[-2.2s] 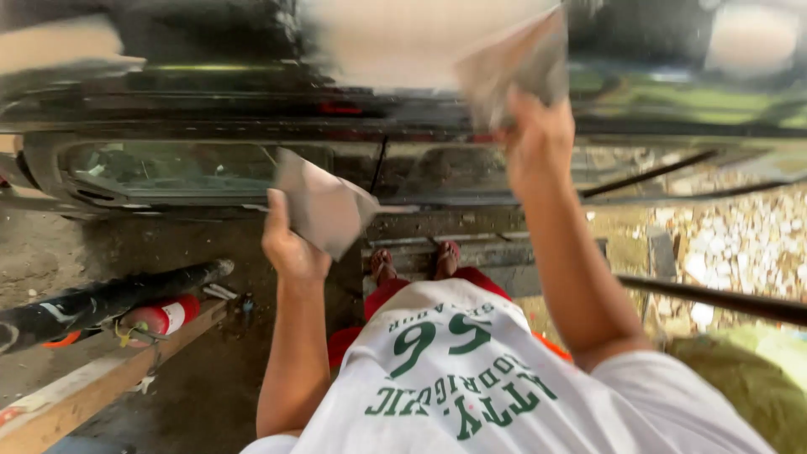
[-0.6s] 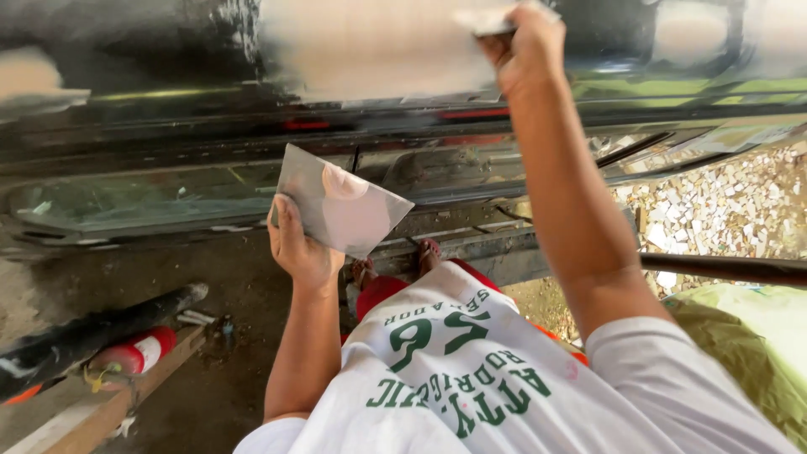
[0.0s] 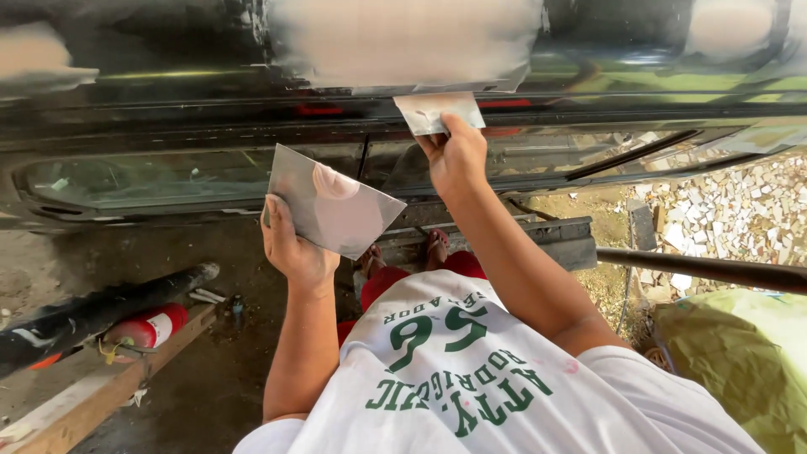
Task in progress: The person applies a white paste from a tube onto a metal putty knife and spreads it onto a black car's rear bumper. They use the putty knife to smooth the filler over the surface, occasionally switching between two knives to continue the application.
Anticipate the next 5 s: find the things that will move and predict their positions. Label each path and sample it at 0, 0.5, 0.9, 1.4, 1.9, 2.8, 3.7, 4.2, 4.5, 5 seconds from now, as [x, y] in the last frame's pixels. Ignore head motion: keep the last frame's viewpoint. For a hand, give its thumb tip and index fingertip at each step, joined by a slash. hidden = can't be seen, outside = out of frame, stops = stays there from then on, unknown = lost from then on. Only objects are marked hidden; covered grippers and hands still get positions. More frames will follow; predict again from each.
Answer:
metal putty knife with dark grip: [330, 202] [325, 203] [312, 211] [306, 218] [290, 230] [278, 264] [325, 221] [312, 236] [334, 229] [400, 212]
metal putty knife with dark grip: [438, 111] [426, 52] [403, 117] [400, 29] [344, 112] hidden [406, 125] [402, 76] [457, 100] [498, 110]
left hand: [278, 209]/[292, 202] [271, 213]/[277, 199] [258, 223]/[270, 211] [270, 229]/[256, 221] [258, 240]/[232, 238] [239, 286]/[215, 274] [270, 219]/[287, 204] [254, 234]/[294, 209] [285, 221]/[323, 205] [357, 200]/[375, 183]
right hand: [447, 112]/[451, 114] [451, 33]/[455, 43] [405, 122]/[416, 112] [400, 39]/[418, 35] [343, 117]/[369, 112] outside [419, 119]/[424, 132] [405, 59]/[417, 70] [457, 99]/[457, 84] [508, 108]/[509, 114]

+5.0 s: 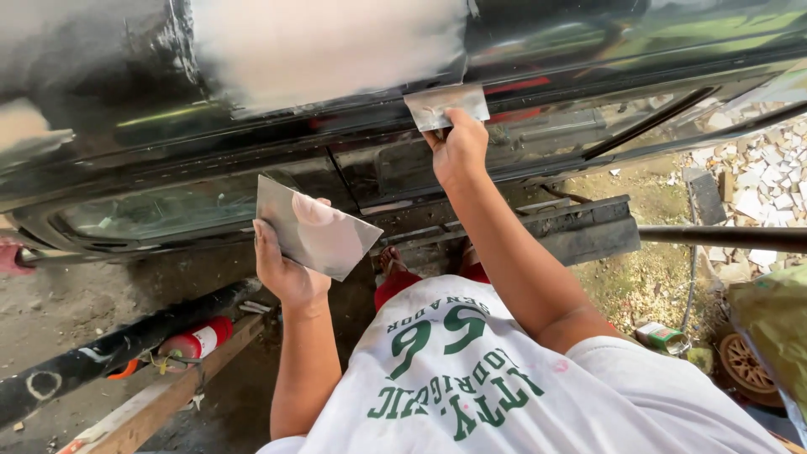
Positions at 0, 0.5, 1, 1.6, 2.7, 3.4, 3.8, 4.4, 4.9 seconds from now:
metal putty knife with dark grip: [313, 228] [308, 214] [541, 115] [671, 146] outside outside outside outside outside
metal putty knife with dark grip: [446, 106] [457, 19] [609, 152] outside outside [701, 4] outside outside [694, 11]
left hand: [267, 222]/[278, 204] [263, 211]/[269, 200] [531, 147]/[520, 103] [664, 149]/[668, 115] outside outside outside outside outside
right hand: [450, 103]/[463, 107] [462, 29]/[474, 29] [611, 160]/[596, 163] outside outside [743, 4]/outside outside outside [713, 30]/outside

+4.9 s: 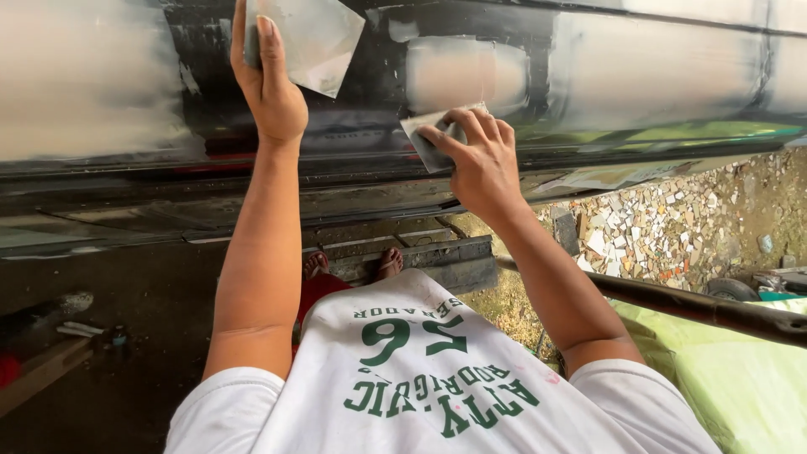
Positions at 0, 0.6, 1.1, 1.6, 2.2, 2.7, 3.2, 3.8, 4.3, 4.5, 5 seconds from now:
metal putty knife with dark grip: [309, 39] [306, 31] [310, 38] [306, 36] [439, 184] [393, 76] [357, 25] stops
metal putty knife with dark grip: [438, 136] [474, 136] [465, 51] [476, 143] [487, 196] [514, 52] [493, 116] [497, 91] [487, 105] [485, 141] [502, 87]
left hand: [267, 42]/outside [264, 40]/outside [268, 46]/[244, 7] [267, 42]/[242, 3] [414, 162]/[437, 142] [353, 66]/[372, 33] [310, 17]/outside [318, 18]/outside [315, 12]/outside [321, 16]/outside [318, 19]/outside
right hand: [460, 156]/[425, 125] [496, 156]/[469, 124] [506, 55]/[461, 38] [495, 156]/[469, 131] [478, 225]/[475, 205] [550, 70]/[517, 40] [530, 137]/[494, 104] [530, 98]/[497, 81] [519, 116]/[486, 96] [512, 162]/[486, 127] [542, 106]/[498, 85]

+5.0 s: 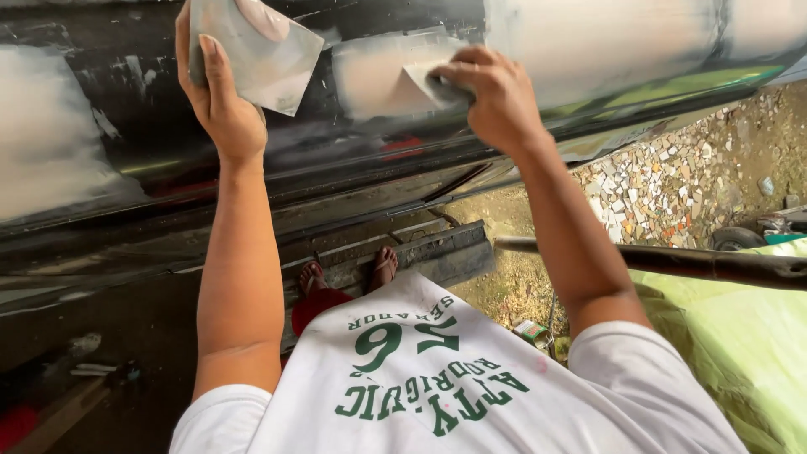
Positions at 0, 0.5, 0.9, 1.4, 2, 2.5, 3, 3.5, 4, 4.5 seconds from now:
metal putty knife with dark grip: [258, 52] [261, 59] [261, 56] [262, 58] [262, 54] [258, 54] [426, 234] [558, 216] [552, 205] [562, 164]
metal putty knife with dark grip: [436, 83] [428, 59] [434, 114] [429, 137] [425, 67] [431, 177] [455, 277] [564, 223] [643, 217] [647, 198]
left hand: [205, 50]/[212, 2] [204, 51]/outside [204, 53]/[197, 13] [201, 49]/[186, 7] [206, 52]/[206, 6] [194, 48]/[184, 9] [398, 214]/[421, 201] [578, 269]/[571, 212] [544, 200]/[554, 189] [544, 154]/[541, 132]
right hand: [480, 97]/[432, 82] [470, 52]/[429, 38] [470, 132]/[431, 107] [444, 151]/[422, 123] [471, 78]/[422, 60] [455, 197]/[425, 170] [448, 286]/[443, 271] [569, 223]/[564, 218] [650, 248]/[624, 226] [655, 201]/[660, 183]

